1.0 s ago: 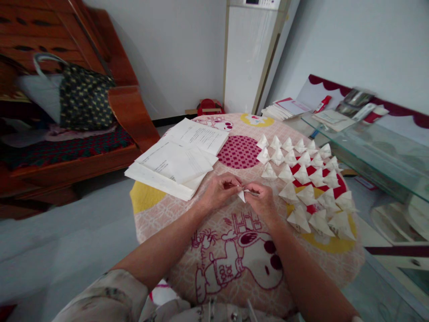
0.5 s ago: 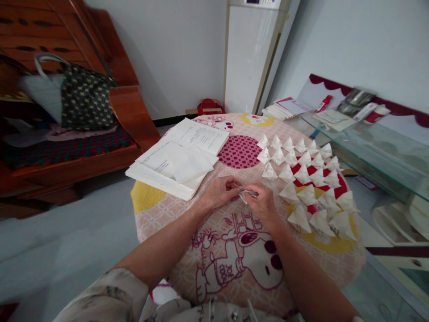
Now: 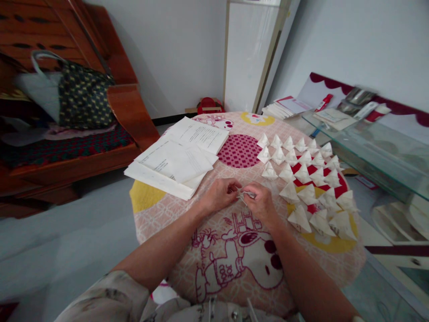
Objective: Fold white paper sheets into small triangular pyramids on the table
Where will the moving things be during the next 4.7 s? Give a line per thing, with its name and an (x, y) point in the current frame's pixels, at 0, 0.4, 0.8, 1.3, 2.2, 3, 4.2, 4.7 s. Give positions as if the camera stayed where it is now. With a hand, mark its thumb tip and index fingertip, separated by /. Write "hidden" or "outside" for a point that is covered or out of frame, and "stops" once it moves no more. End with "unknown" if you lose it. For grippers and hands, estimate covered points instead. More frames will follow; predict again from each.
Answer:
left hand: (235, 194)/(241, 190) (231, 193)/(240, 191) (231, 195)/(239, 191) (235, 197)/(240, 188) (236, 197)/(242, 198) (236, 197)/(239, 201) (236, 195)/(241, 198) (235, 179)/(236, 181)
right hand: (247, 195)/(241, 195) (245, 195)/(238, 195) (245, 196)/(239, 197) (243, 197)/(239, 194) (251, 196)/(243, 189) (253, 191)/(255, 199) (251, 192)/(262, 200) (254, 187)/(252, 191)

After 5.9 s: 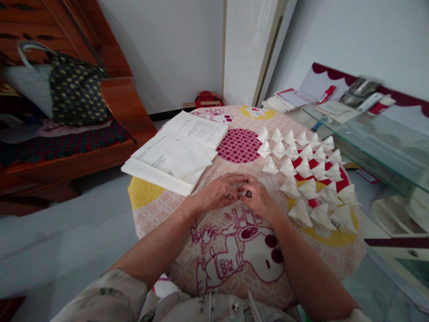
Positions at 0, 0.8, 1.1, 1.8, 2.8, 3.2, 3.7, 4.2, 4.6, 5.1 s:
folded white paper pyramid: (242, 192) (243, 192) (245, 192) (241, 191) (239, 191) (237, 184) (238, 182) (239, 184) (242, 178) (285, 163)
left hand: (234, 199)/(235, 204) (240, 190)/(242, 189) (239, 194)/(241, 198) (235, 171)/(237, 176) (228, 169)/(230, 176) (227, 168)/(228, 174) (226, 168)/(227, 175) (227, 169)/(225, 180) stops
right hand: (240, 196)/(235, 195) (243, 191)/(237, 183) (251, 192)/(240, 181) (251, 182)/(246, 177) (252, 190)/(242, 190) (251, 188)/(245, 189) (250, 187)/(245, 186) (252, 188)/(245, 184) (254, 186)/(248, 184) (291, 171)/(285, 170)

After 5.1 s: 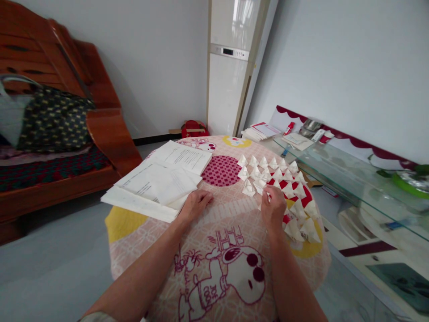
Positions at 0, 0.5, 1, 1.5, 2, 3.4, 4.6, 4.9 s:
left hand: (211, 194)/(211, 204) (211, 195)/(210, 205) (211, 196)/(210, 205) (211, 195)/(210, 204) (211, 195)/(210, 204) (226, 195)/(226, 196) (226, 199)/(227, 199) (226, 199)/(227, 198)
right hand: (265, 192)/(261, 191) (265, 190)/(260, 190) (264, 189)/(261, 189) (250, 195)/(245, 193) (224, 207)/(228, 216) (229, 208)/(234, 215) stops

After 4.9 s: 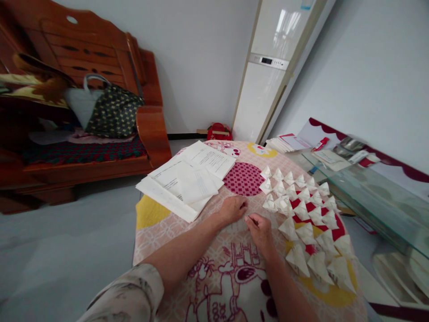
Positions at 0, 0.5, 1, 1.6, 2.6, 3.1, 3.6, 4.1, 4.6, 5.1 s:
white printed paper sheet: (196, 183) (196, 183) (195, 182) (194, 180) (205, 194) (234, 202) (242, 207) (241, 218) (240, 221) (240, 217)
left hand: (244, 207)/(245, 207) (243, 206)/(244, 206) (218, 193)/(219, 183) (214, 190)/(214, 184) (214, 179)/(212, 183) (244, 219)/(240, 217) (232, 204)/(230, 209) (230, 194)/(228, 199) (225, 197)/(230, 189) (247, 250)/(252, 221)
right hand: (246, 217)/(250, 228) (247, 216)/(250, 226) (246, 216)/(250, 227) (246, 217)/(250, 228) (247, 217)/(250, 227) (251, 219)/(247, 215) (255, 216)/(254, 213) (255, 219)/(252, 205) (263, 214)/(260, 209) (268, 211)/(263, 208)

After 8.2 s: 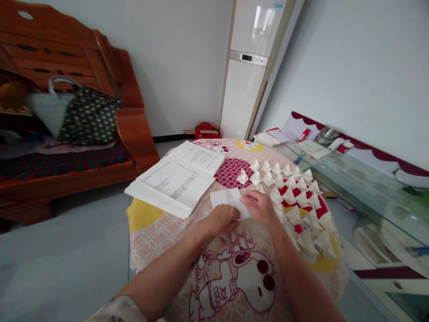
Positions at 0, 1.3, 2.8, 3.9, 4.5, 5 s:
white printed paper sheet: (229, 202) (232, 217) stops
right hand: (243, 199)/(241, 196) (245, 216)/(250, 224) (246, 211)/(247, 216) stops

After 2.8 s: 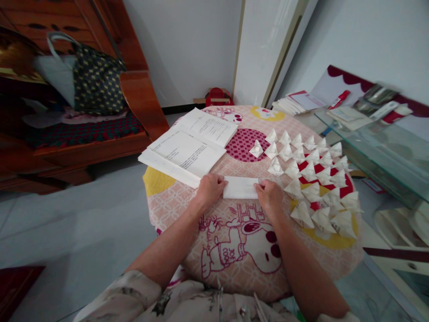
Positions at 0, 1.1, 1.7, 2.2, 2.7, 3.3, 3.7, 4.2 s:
left hand: (225, 182)/(222, 191) (226, 182)/(233, 184) (236, 193)/(242, 189) (236, 195)/(244, 189) (237, 196)/(245, 190) (236, 196)/(242, 192) (236, 196)/(245, 189) (232, 197)/(243, 188)
right hand: (257, 185)/(258, 190) (256, 184)/(258, 190) (256, 184)/(258, 189) (257, 184)/(258, 189) (256, 184)/(253, 188) (243, 198)/(240, 200) (263, 200)/(260, 201) (248, 197)/(247, 199)

